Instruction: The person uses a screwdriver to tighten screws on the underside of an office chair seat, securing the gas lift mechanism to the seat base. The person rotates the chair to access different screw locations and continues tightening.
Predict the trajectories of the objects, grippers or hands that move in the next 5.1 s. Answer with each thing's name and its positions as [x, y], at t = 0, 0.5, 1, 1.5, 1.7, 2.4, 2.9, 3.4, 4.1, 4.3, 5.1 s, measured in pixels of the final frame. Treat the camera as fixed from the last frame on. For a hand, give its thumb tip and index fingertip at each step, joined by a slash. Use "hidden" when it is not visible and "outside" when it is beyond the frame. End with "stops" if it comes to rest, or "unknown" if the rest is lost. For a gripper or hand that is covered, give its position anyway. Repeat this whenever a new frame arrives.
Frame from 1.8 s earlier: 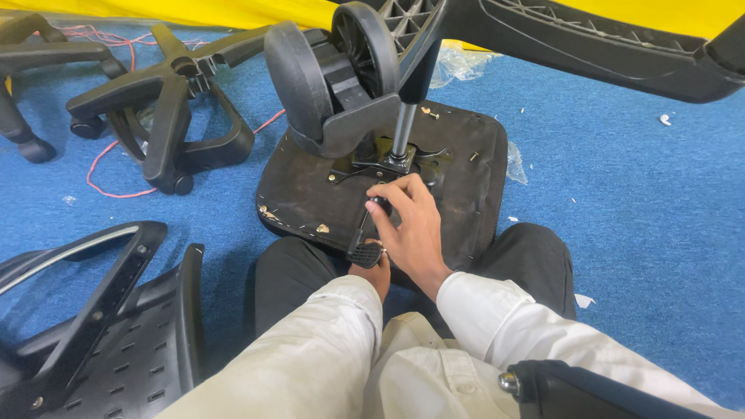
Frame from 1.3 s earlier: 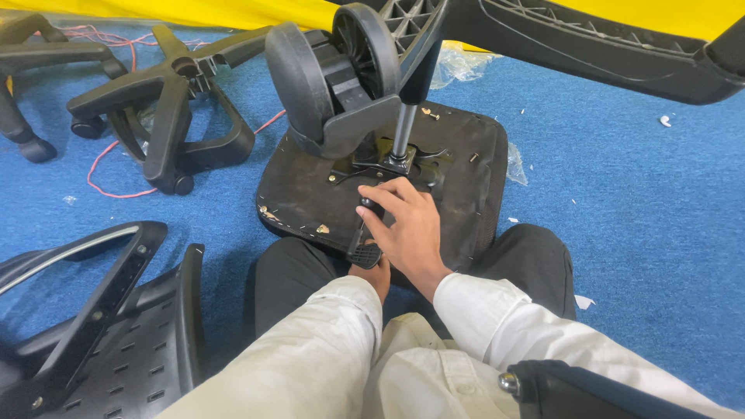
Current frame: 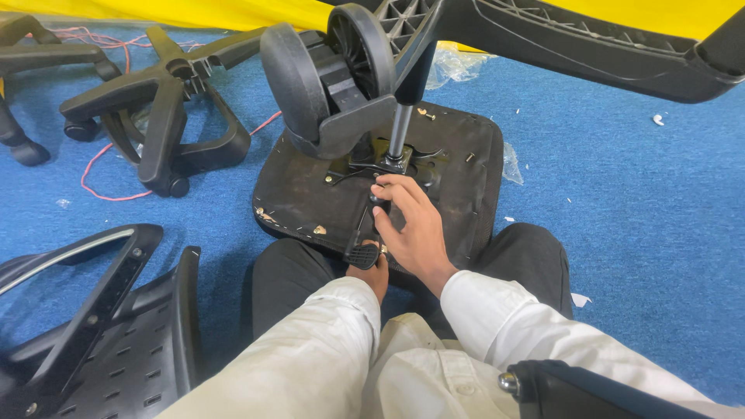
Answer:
right hand: [377, 211]/[377, 195] [376, 209]/[380, 195] [374, 206]/[384, 189] [371, 217]/[378, 196] [367, 217]/[374, 185] [362, 220]/[369, 200] [372, 216]/[363, 182] [378, 211]/[371, 179] [372, 211]/[359, 182] [363, 220]/[359, 194] [369, 220]/[357, 196]

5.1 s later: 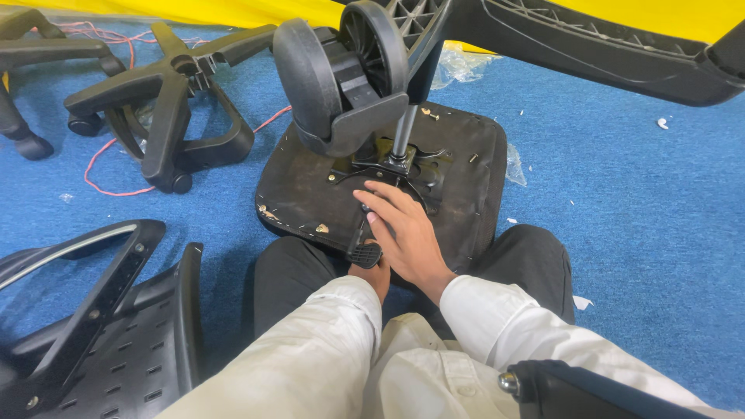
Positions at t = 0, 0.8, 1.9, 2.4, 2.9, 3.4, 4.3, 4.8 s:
black-handled screwdriver: [371, 209] [379, 207] [380, 207] [377, 206] [374, 209] [378, 205] [381, 202] [388, 201]
right hand: [371, 219]/[360, 194] [374, 215]/[371, 196] [376, 215]/[376, 195] [377, 213]/[367, 187] [371, 218]/[361, 188] [369, 213]/[368, 187] [373, 205]/[372, 180] [381, 203]/[377, 176]

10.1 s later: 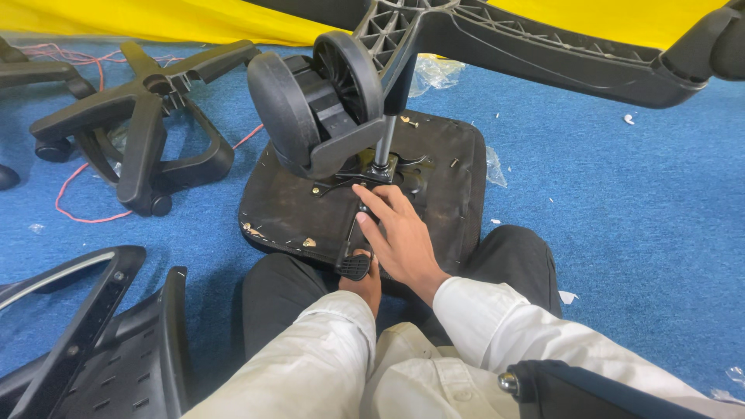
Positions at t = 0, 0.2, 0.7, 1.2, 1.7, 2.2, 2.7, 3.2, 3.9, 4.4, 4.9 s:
right hand: [360, 219]/[354, 189] [358, 220]/[347, 190] [369, 221]/[366, 185] [368, 219]/[365, 185] [372, 214]/[365, 182] [367, 222]/[355, 182] [376, 209]/[368, 173] [371, 216]/[368, 178] [361, 221]/[361, 188] [369, 232]/[354, 192] [356, 233]/[345, 199]

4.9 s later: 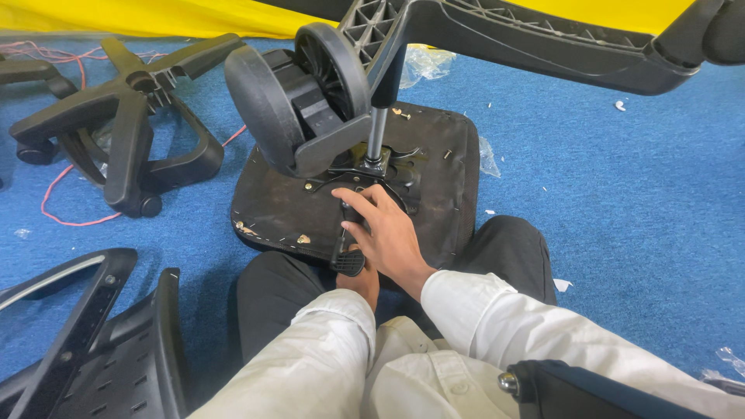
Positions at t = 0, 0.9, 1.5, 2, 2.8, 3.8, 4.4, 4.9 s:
black-handled screwdriver: [354, 211] [355, 209] [428, 215] [418, 237] [363, 240] stops
left hand: [368, 254]/[361, 250] [367, 253]/[361, 252] [369, 259]/[363, 249] [372, 264]/[362, 255] [375, 251]/[333, 266] [367, 252]/[358, 261] [347, 238]/[320, 242] [397, 266]/[343, 279]
right hand: [347, 228]/[335, 194] [350, 226]/[342, 189] [433, 202]/[453, 182] [429, 217]/[458, 213] [457, 195]/[460, 212] [455, 217]/[464, 235] [446, 221]/[449, 240] [452, 199]/[454, 216]

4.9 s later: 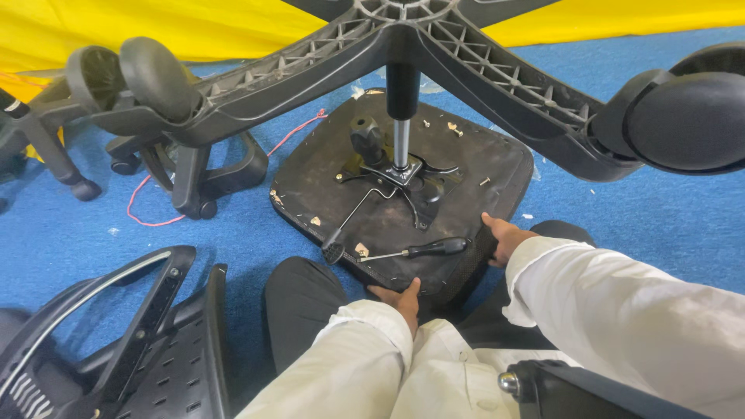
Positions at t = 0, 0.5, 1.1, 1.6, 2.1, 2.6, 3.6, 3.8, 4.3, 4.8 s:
small metal screw: [484, 182] [484, 182] [484, 182] [484, 182] [484, 182] [484, 182] [484, 182] [472, 200] [444, 241] [376, 229]
left hand: [419, 282]/[366, 289] [416, 283]/[366, 286] [367, 278]/[347, 264] [376, 277]/[333, 297] [374, 275]/[328, 286] [361, 266]/[316, 280] [452, 243]/[453, 227] [476, 243]/[482, 218] [444, 238]/[439, 232] [384, 230]/[377, 225]
right hand: [484, 214]/[489, 232] [490, 223]/[496, 239] [458, 247]/[467, 262] [492, 227]/[496, 245] [478, 255]/[484, 243] [478, 258]/[483, 271] [425, 258]/[418, 256] [436, 254]/[422, 252] [417, 292]/[413, 268] [427, 278]/[432, 268]

